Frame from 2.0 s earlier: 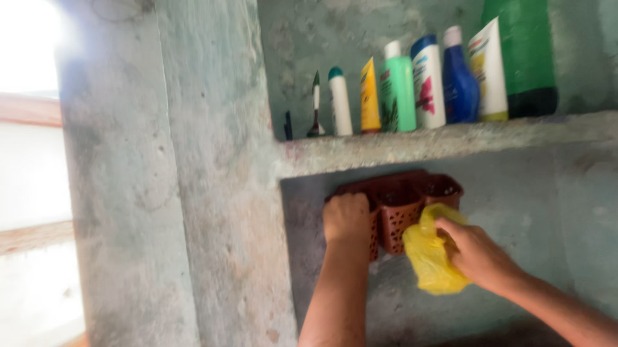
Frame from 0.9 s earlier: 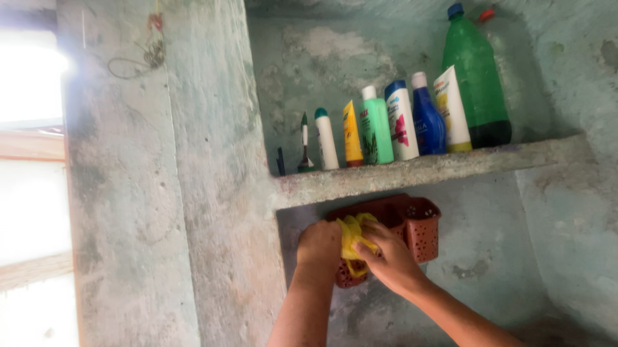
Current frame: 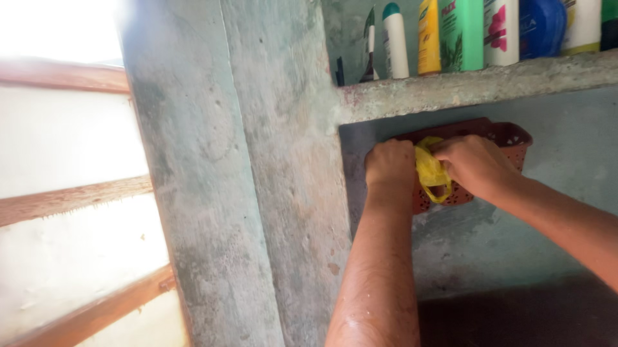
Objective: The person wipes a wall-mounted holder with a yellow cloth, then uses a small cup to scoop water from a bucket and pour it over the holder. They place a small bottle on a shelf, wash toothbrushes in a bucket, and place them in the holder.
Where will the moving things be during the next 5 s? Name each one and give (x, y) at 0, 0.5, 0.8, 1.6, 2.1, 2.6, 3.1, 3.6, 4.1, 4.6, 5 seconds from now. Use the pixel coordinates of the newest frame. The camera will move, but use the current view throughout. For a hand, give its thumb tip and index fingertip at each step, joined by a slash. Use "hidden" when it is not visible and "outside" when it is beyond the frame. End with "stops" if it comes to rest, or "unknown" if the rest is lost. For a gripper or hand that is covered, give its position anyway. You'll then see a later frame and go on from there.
yellow plastic bag (wiping cloth): (431, 168) (431, 168) (426, 174) (431, 173) (428, 170) (430, 170) (426, 170) (434, 169) (466, 160) (460, 144) (456, 145)
left hand: (402, 163)/(404, 160) (402, 158)/(405, 156) (403, 158)/(406, 160) (403, 160)/(404, 158) (407, 159)/(409, 158) (406, 159)/(406, 157) (406, 161)/(405, 156) (410, 158)/(411, 159) (423, 169)/(423, 167) (426, 162)/(427, 163) (421, 167)/(418, 163)
right hand: (446, 163)/(431, 160) (450, 171)/(442, 167) (432, 186)/(422, 179) (446, 176)/(435, 173) (428, 145)/(423, 148) (437, 158)/(428, 154) (423, 148)/(421, 147) (439, 161)/(434, 154) (500, 157)/(484, 150) (481, 135)/(473, 131) (479, 141)/(471, 136)

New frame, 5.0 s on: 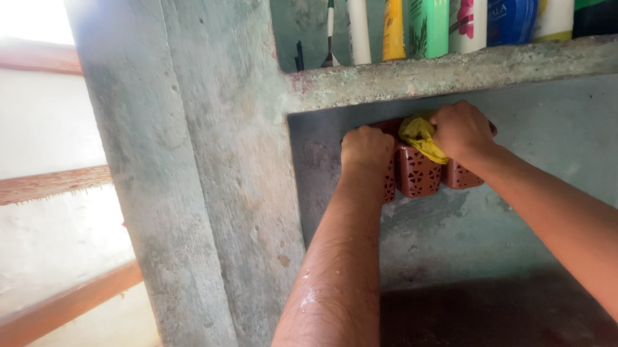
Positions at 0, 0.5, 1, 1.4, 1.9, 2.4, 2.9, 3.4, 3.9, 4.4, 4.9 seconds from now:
yellow plastic bag (wiping cloth): (420, 136) (444, 141) (449, 134) (435, 151) (447, 147) (435, 143) (448, 148) (483, 135) (482, 135) (448, 137) (436, 139)
left hand: (378, 159)/(377, 155) (388, 149)/(388, 152) (377, 156)/(377, 144) (373, 152)/(376, 148) (374, 150)/(376, 149) (374, 156)/(375, 153) stops
right hand: (442, 132)/(435, 127) (473, 139)/(461, 130) (470, 127)/(456, 121) (460, 150)/(440, 142) (469, 146)/(452, 142) (452, 138)/(441, 130) (475, 155)/(453, 138) (508, 143)/(494, 129) (504, 145)/(494, 138) (472, 165)/(452, 138) (455, 144)/(438, 134)

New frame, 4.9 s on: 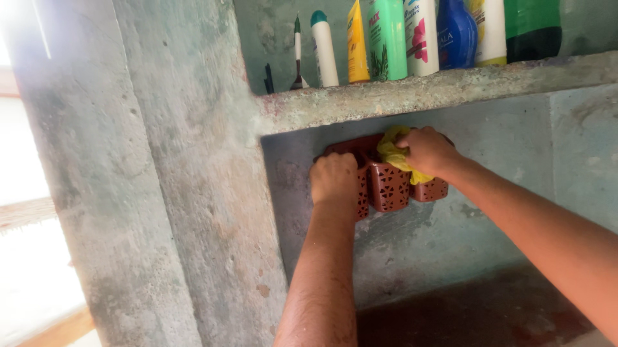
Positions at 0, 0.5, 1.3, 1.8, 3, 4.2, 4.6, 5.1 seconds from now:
yellow plastic bag (wiping cloth): (395, 151) (389, 153) (370, 141) (364, 172) (343, 176) (407, 168) (421, 166) (430, 163)
left hand: (344, 173)/(344, 170) (345, 173)/(344, 170) (344, 169)/(345, 171) (328, 169)/(336, 146) (317, 181)/(321, 176) (341, 186)/(342, 179) (347, 163)/(347, 168) (348, 171)/(346, 172)
right hand: (413, 155)/(397, 147) (400, 181)/(383, 161) (368, 169)/(362, 163) (375, 192)/(356, 166) (330, 202)/(330, 208) (411, 169)/(391, 156) (427, 162)/(411, 144) (431, 170)/(419, 144)

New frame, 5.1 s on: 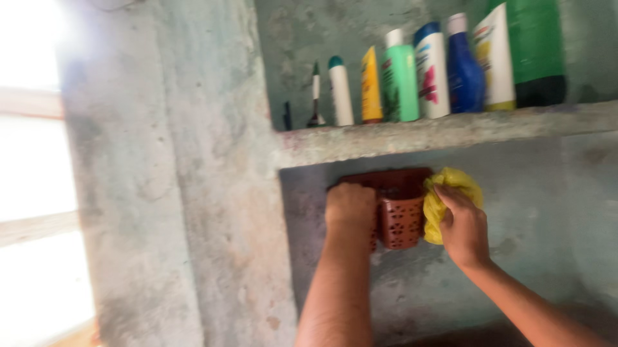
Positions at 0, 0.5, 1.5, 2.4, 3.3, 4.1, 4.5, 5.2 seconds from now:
yellow plastic bag (wiping cloth): (447, 200) (451, 202) (414, 208) (410, 219) (402, 195) (392, 196) (385, 205) (380, 187)
left hand: (365, 206)/(363, 207) (363, 209)/(365, 211) (365, 204)/(365, 204) (363, 205)/(366, 208) (371, 213)/(371, 211) (368, 215)/(368, 217) stops
right hand: (449, 208)/(436, 182) (465, 204)/(452, 183) (403, 226)/(412, 200) (428, 215)/(419, 195) (390, 174)/(394, 163) (390, 190)/(387, 185) (369, 192)/(365, 181) (381, 195)/(374, 188)

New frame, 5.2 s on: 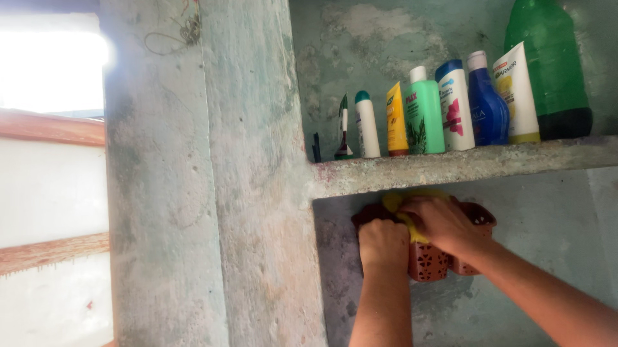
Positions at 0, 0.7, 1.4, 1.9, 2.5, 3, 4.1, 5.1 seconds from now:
yellow plastic bag (wiping cloth): (407, 210) (401, 197) (414, 221) (418, 227) (439, 223) (438, 223) (468, 237) (475, 232)
right hand: (408, 219)/(400, 212) (391, 225)/(382, 221) (411, 241)/(405, 238) (421, 244)/(402, 235) (448, 242)/(429, 231) (455, 244)/(430, 231) (490, 240)/(470, 228) (495, 239)/(480, 227)

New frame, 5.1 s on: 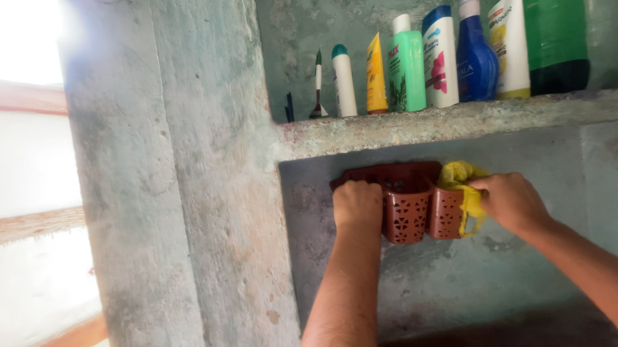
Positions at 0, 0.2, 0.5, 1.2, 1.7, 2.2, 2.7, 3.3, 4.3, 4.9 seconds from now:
yellow plastic bag (wiping cloth): (464, 191) (468, 191) (466, 183) (463, 187) (458, 192) (454, 212) (419, 230) (498, 271) outside outside
left hand: (367, 205)/(369, 202) (369, 204)/(370, 200) (369, 207)/(370, 201) (369, 216)/(369, 198) (373, 211)/(374, 200) (372, 207)/(374, 200) (375, 201)/(377, 200) (434, 239)/(462, 206) outside/(399, 287) outside
right hand: (483, 198)/(469, 186) (491, 205)/(475, 189) (487, 188)/(471, 177) (482, 199)/(467, 184) (457, 221)/(442, 201) (453, 234)/(440, 224) (419, 241)/(408, 236) (523, 249)/(497, 236) outside/(415, 323) outside

